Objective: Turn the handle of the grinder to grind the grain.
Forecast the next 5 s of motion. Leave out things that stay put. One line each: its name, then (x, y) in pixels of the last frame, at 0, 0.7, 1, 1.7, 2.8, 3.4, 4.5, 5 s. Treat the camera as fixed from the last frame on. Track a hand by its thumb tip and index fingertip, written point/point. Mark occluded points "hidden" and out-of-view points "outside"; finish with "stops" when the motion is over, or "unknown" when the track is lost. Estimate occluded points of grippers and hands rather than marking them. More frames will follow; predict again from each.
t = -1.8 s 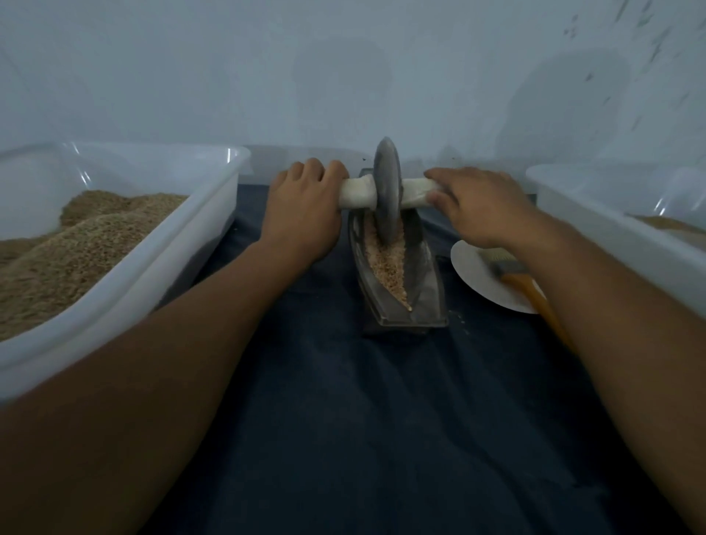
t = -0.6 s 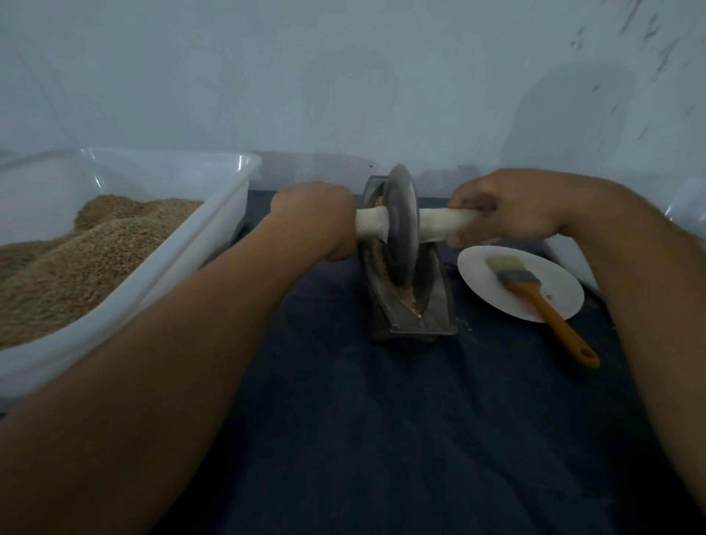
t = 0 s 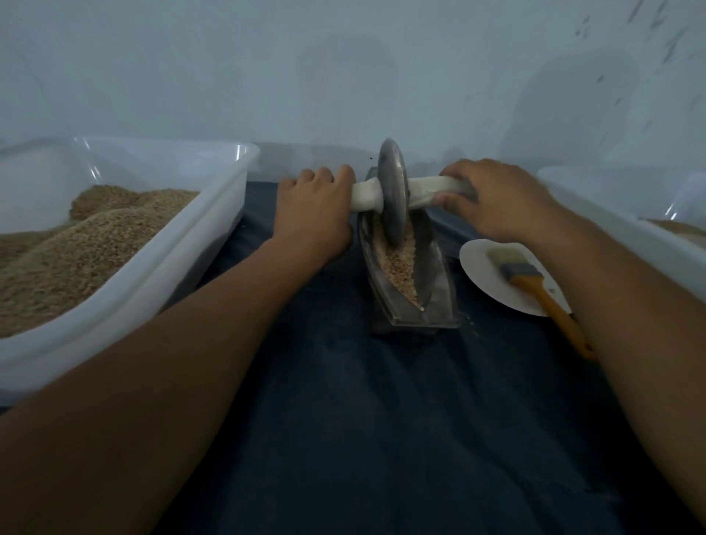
metal grinding wheel with white-wrapped handle: (393, 194) (413, 216) (396, 178) (407, 213) (391, 206) (399, 215) (389, 200) (409, 193)
left hand: (344, 217)/(342, 187) (350, 232)/(340, 200) (331, 186)/(337, 167) (344, 229)/(338, 202) (343, 217)/(347, 189) (346, 237)/(340, 216) (339, 211)/(346, 183) (352, 189)/(358, 179)
right hand: (436, 197)/(442, 178) (466, 251)/(469, 237) (463, 181)/(453, 165) (458, 250)/(467, 231) (444, 214)/(450, 191) (442, 237)/(441, 223) (431, 206)/(430, 191) (438, 205)/(428, 190)

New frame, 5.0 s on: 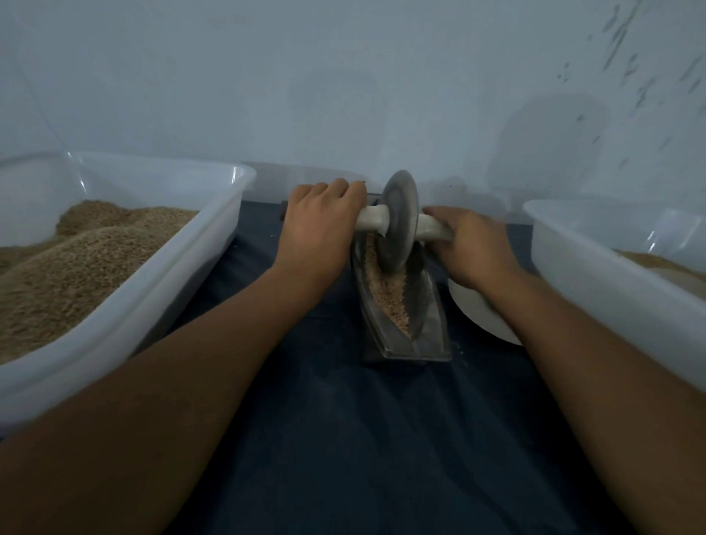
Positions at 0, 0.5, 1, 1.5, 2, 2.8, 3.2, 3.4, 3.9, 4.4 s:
metal grinding wheel with white-wrapped handle: (400, 221) (390, 216) (385, 228) (399, 256) (394, 241) (394, 242) (399, 255) (402, 259) (390, 241) (388, 227)
left hand: (345, 215)/(351, 205) (337, 220)/(353, 177) (327, 239)/(330, 221) (340, 294)/(326, 252) (334, 251)/(335, 232) (334, 250)/(334, 229) (341, 292)/(324, 264) (338, 292)/(320, 271) (334, 250)/(336, 229) (339, 227)/(342, 207)
right hand: (428, 232)/(418, 218) (439, 248)/(431, 194) (426, 246)/(432, 224) (447, 294)/(456, 285) (436, 263)/(428, 242) (434, 276)/(437, 253) (443, 296)/(449, 286) (444, 304)/(452, 295) (428, 259)/(425, 230) (421, 244)/(417, 216)

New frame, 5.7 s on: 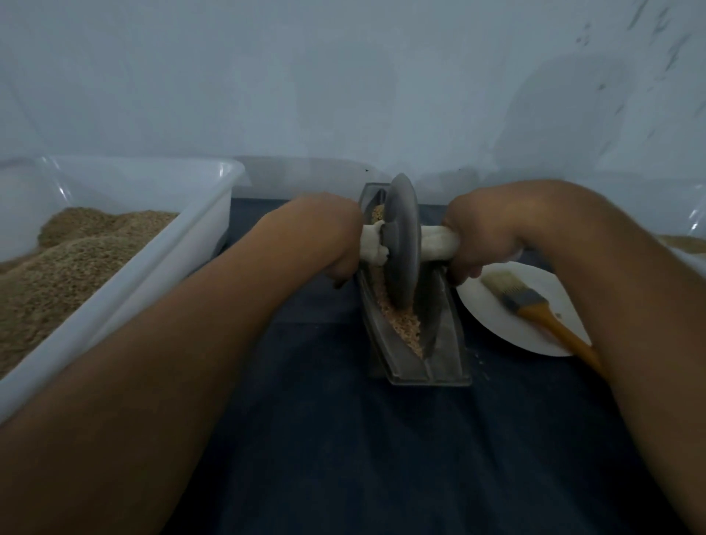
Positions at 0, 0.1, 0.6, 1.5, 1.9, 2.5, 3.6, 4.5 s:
metal grinding wheel with white-wrapped handle: (403, 242) (406, 245) (401, 242) (395, 217) (406, 244) (403, 239) (403, 233) (397, 225)
left hand: (344, 279)/(332, 247) (342, 287)/(328, 251) (338, 274)/(332, 246) (334, 224)/(340, 204) (339, 286)/(330, 248) (337, 261)/(334, 239) (336, 257)/(335, 234) (337, 238)/(340, 214)
right hand: (451, 282)/(464, 268) (457, 288)/(463, 274) (450, 280)/(448, 261) (434, 242)/(435, 225) (456, 291)/(461, 275) (447, 278)/(442, 256) (450, 280)/(459, 265) (436, 242)/(430, 221)

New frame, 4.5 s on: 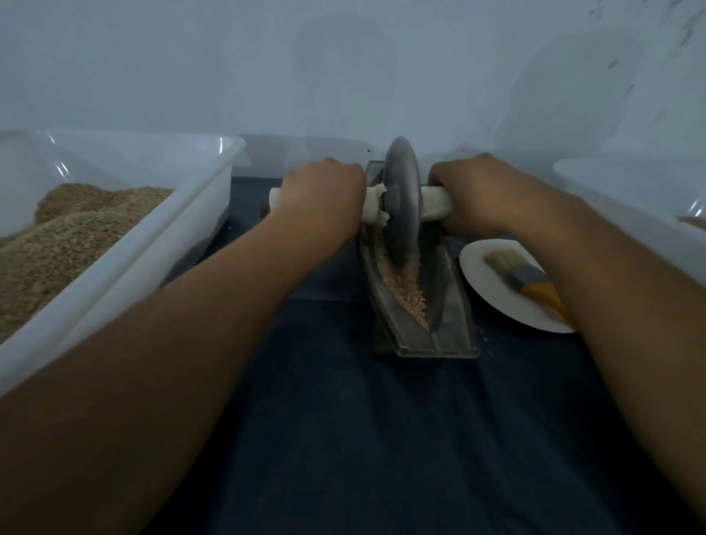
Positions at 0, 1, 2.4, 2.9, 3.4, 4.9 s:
metal grinding wheel with white-wrapped handle: (402, 202) (410, 212) (396, 191) (406, 209) (409, 225) (411, 226)
left hand: (340, 214)/(343, 191) (344, 246)/(336, 213) (335, 191)/(343, 178) (337, 226)/(337, 209) (350, 274)/(327, 251) (351, 265)/(331, 240)
right hand: (440, 220)/(435, 198) (452, 253)/(464, 240) (438, 190)/(436, 172) (454, 248)/(462, 230) (461, 272)/(464, 257) (464, 275)/(463, 259)

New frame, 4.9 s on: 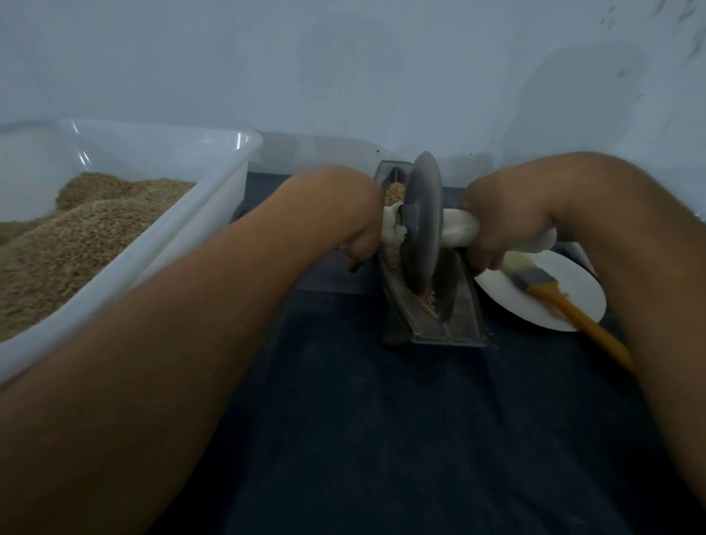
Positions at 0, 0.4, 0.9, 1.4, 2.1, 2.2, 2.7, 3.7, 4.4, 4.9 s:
metal grinding wheel with white-wrapped handle: (422, 224) (418, 211) (406, 191) (417, 208) (418, 214) (415, 206) (407, 193) (423, 222) (407, 194) (415, 211)
left hand: (362, 260)/(344, 235) (353, 228)/(350, 206) (345, 183)/(354, 173) (352, 222)/(349, 205) (352, 234)/(350, 213) (350, 216)/(352, 206) (349, 191)/(355, 177) (361, 254)/(347, 229) (350, 193)/(356, 175) (350, 234)/(351, 206)
right hand: (472, 273)/(471, 258) (460, 250)/(462, 229) (450, 192)/(452, 171) (461, 252)/(473, 238) (460, 252)/(465, 237) (455, 234)/(456, 217) (453, 200)/(452, 181) (468, 271)/(469, 259) (455, 201)/(452, 182) (463, 254)/(475, 245)

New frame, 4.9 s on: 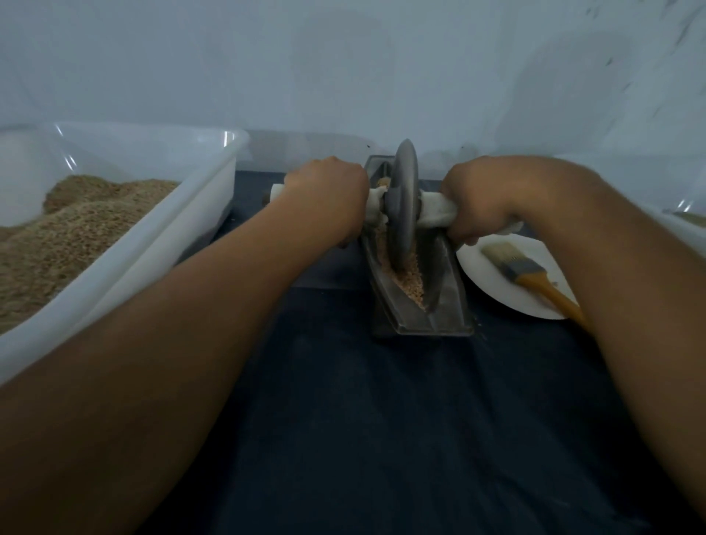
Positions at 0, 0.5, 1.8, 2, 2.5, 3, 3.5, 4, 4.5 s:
metal grinding wheel with white-wrapped handle: (404, 205) (413, 217) (405, 207) (410, 216) (406, 206) (393, 187) (404, 207) (409, 218) (399, 196)
left hand: (340, 230)/(340, 202) (356, 253)/(335, 231) (347, 235)/(334, 212) (350, 252)/(327, 233) (344, 236)/(339, 212) (336, 188)/(347, 168) (344, 228)/(343, 200) (357, 263)/(328, 243) (340, 204)/(346, 193)
right hand: (452, 247)/(463, 237) (458, 264)/(462, 254) (450, 246)/(461, 233) (459, 261)/(464, 253) (450, 243)/(461, 231) (441, 194)/(431, 166) (453, 248)/(461, 239) (459, 268)/(461, 258) (446, 214)/(444, 203)

